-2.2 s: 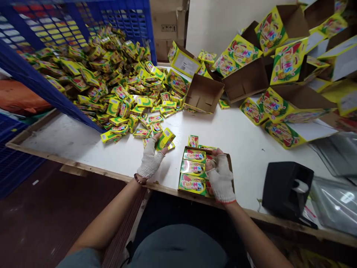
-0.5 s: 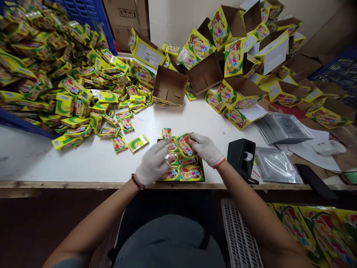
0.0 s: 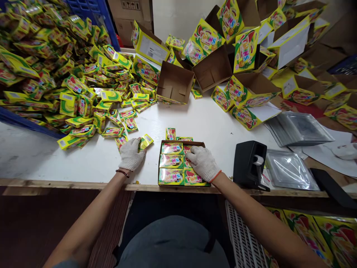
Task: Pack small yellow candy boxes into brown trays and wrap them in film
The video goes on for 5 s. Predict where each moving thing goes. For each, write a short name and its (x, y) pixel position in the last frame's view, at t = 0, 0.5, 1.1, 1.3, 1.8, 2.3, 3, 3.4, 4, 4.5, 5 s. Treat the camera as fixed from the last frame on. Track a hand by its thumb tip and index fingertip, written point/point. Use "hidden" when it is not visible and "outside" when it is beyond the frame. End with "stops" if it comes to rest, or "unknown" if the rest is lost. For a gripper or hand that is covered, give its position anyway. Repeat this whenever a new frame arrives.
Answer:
small yellow candy box: (145, 141) (196, 147) (191, 149) (189, 148) (198, 149) (196, 150) (193, 151) (193, 151) hidden hidden hidden
small yellow candy box: (171, 134) (171, 134) (171, 134) (171, 134) (171, 134) (171, 134) (166, 130) (171, 170) (172, 178) stops
small yellow candy box: (121, 141) (121, 141) (121, 141) (121, 141) (121, 141) (121, 141) (121, 143) (130, 149) (178, 155) (170, 161) (172, 162)
small yellow candy box: (112, 132) (112, 132) (112, 132) (112, 132) (112, 132) (112, 132) (112, 132) (112, 132) (112, 132) (112, 132) (126, 139)
left hand: (145, 149)/(141, 140) (178, 150)/(194, 143) (182, 156)/(184, 148) (182, 156)/(183, 147) (194, 161)/(197, 152) (203, 170)/(205, 155) (128, 146)/(118, 138) (134, 154)/(128, 144) (169, 164)/(176, 148) (150, 147)/(150, 139) (134, 143)/(123, 140)
right hand: (190, 159)/(189, 159) (195, 130)/(187, 138) (195, 143)/(189, 143) (191, 147)/(186, 136) (206, 152)/(197, 151) (198, 130)/(190, 127) (168, 136)/(167, 125) (179, 179)/(170, 169) (180, 154)/(181, 147) (173, 165)/(171, 160) (180, 160)/(177, 147)

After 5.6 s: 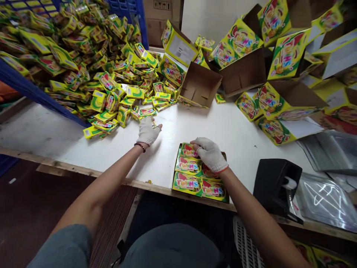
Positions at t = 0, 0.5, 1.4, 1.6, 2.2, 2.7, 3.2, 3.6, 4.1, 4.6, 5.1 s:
small yellow candy box: (152, 123) (155, 123) (182, 129) (183, 128) (183, 128) (211, 139) (238, 183) (237, 182) (213, 184) (215, 189) (215, 189)
left hand: (161, 126)/(155, 122) (158, 125)/(153, 121) (180, 134)/(175, 132) (180, 133)/(176, 131) (179, 133)/(176, 132) (196, 146)/(197, 133) (223, 184)/(226, 171) (197, 171)/(197, 161) (199, 184)/(202, 172) (184, 146)/(188, 142) (184, 152)/(186, 149)
right hand: (195, 144)/(190, 145) (190, 148)/(183, 148) (189, 151)/(183, 150) (188, 149)/(183, 149) (189, 149)/(184, 152) (215, 134)/(212, 134) (240, 167)/(239, 162) (227, 176)/(217, 172) (208, 175)/(206, 176) (201, 147)/(200, 143) (201, 150)/(198, 148)

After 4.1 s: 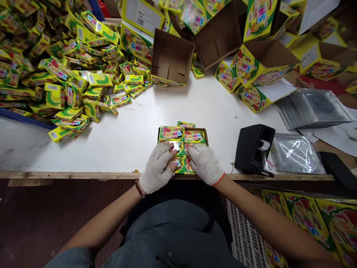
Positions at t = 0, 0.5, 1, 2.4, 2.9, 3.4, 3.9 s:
small yellow candy box: (186, 125) (186, 125) (178, 126) (199, 144) (187, 154) (192, 149) (192, 149)
small yellow candy box: hidden hidden hidden hidden (114, 101) (152, 113) (199, 126)
left hand: (178, 167)/(179, 154) (161, 132)/(164, 128) (162, 139)/(165, 136) (189, 165)/(190, 152) (127, 118)/(128, 111) (147, 109)/(144, 102) (191, 130)/(199, 127)
right hand: (189, 156)/(188, 157) (177, 131)/(177, 127) (179, 134)/(176, 132) (203, 141)/(207, 144) (185, 159)/(184, 140) (190, 154)/(186, 137) (203, 118)/(197, 115)

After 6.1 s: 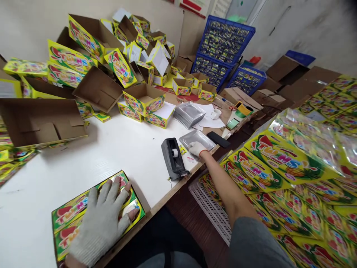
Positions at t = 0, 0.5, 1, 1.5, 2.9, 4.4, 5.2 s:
brown cardboard tray with yellow sides: (98, 222) (98, 222) (98, 222) (98, 222) (98, 222) (103, 225) (113, 193)
clear plastic film sheet: hidden (171, 155) (103, 223) (105, 225) (102, 222) (104, 221) (113, 188)
left hand: (133, 208)/(128, 188) (96, 220)/(95, 191) (118, 198)/(121, 181) (129, 195)/(129, 182) (141, 204)/(132, 179) (132, 195)/(134, 180) (117, 229)/(129, 210)

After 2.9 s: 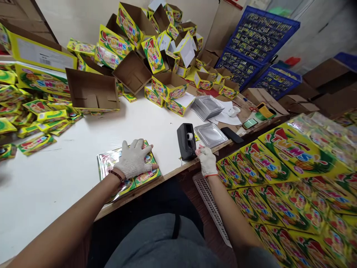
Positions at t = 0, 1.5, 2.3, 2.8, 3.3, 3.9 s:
brown cardboard tray with yellow sides: (130, 170) (130, 169) (137, 152) (137, 146) stops
clear plastic film sheet: (128, 170) (130, 169) (137, 149) (137, 144) stops
left hand: (157, 165)/(152, 147) (151, 157)/(153, 147) (137, 178)/(147, 168) (138, 172)/(149, 162) (139, 171)/(146, 166) (143, 170)/(150, 163)

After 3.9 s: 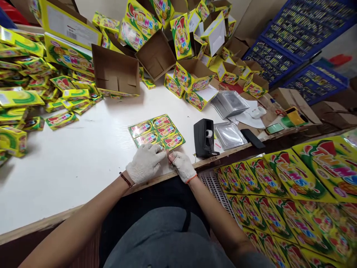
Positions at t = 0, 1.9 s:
right hand: (168, 154)/(170, 161) (212, 162)/(212, 166)

